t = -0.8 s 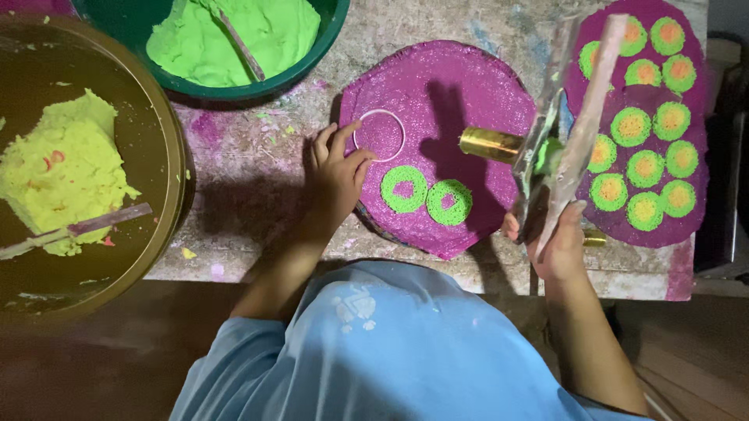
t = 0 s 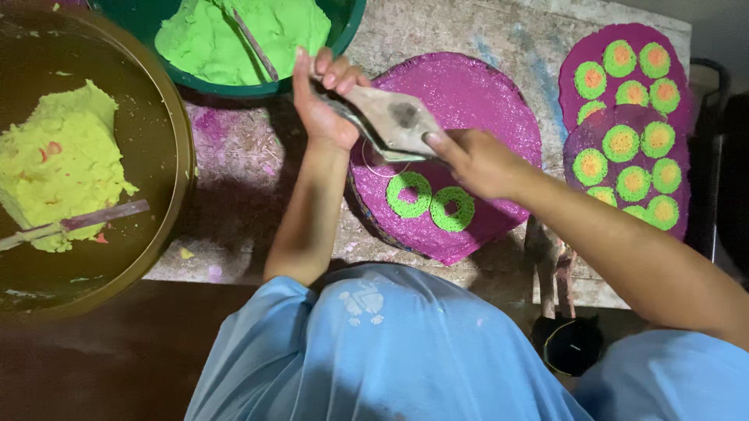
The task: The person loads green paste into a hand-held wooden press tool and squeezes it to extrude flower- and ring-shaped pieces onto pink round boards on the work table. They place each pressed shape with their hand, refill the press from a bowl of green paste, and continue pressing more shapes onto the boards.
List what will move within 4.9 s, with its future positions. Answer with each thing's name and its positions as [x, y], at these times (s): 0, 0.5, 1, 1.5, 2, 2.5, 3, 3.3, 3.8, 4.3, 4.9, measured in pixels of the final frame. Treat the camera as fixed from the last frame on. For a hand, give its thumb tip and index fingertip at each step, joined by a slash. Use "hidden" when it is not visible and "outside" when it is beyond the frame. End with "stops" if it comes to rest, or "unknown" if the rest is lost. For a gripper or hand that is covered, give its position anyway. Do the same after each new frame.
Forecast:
wooden hand press with brass nozzle: [394, 120] [406, 118] [410, 135] [560, 153] [546, 175] [444, 366] [204, 286] [152, 102] outside outside [156, 43]
thin white ring mold: [385, 157] [385, 157] [385, 157] [385, 152] [416, 91] stops
flat wooden spatula stick: [254, 44] [254, 44] [254, 44] [254, 44] [254, 44] [254, 44] [254, 44] [235, 18] outside [247, 52] [301, 42]
left hand: [294, 48]/[321, 72] [319, 46]/[333, 71] [331, 68]/[345, 82] [385, 185]/[391, 116] [447, 170]/[480, 93] [423, 347]/[423, 334] [202, 265]/[211, 273] [155, 160]/[180, 187] outside outside [182, 52]/outside
right hand: [433, 137]/[447, 165] [436, 136]/[458, 144] [447, 149]/[457, 158] [583, 197]/[532, 201] [536, 231]/[524, 229] [507, 386]/[500, 321] [401, 297]/[414, 265] outside outside [261, 69]/[248, 55] [302, 52]/[296, 49]

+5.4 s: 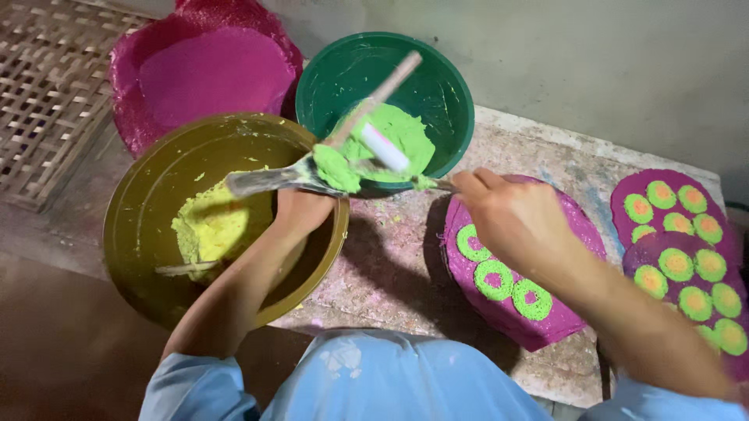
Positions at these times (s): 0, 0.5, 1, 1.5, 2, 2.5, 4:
wooden hand press with brass nozzle: [328, 167] [348, 168] [385, 199] [363, 215] [377, 219] [372, 210] [455, 226]
flat wooden spatula stick: [442, 186] [431, 204] [469, 207] [464, 233] [443, 231] [467, 224] [382, 156]
left hand: [351, 184]/[343, 158] [357, 167]/[354, 137] [395, 201]/[369, 149] [388, 228]/[385, 199] [400, 239]/[402, 209] [388, 211]/[386, 176] [431, 274]/[441, 245]
right hand: [466, 208]/[448, 181] [430, 221]/[420, 193] [462, 217]/[456, 210] [509, 247]/[486, 227] [471, 249]/[465, 237] [491, 246]/[475, 225] [536, 189]/[476, 136]

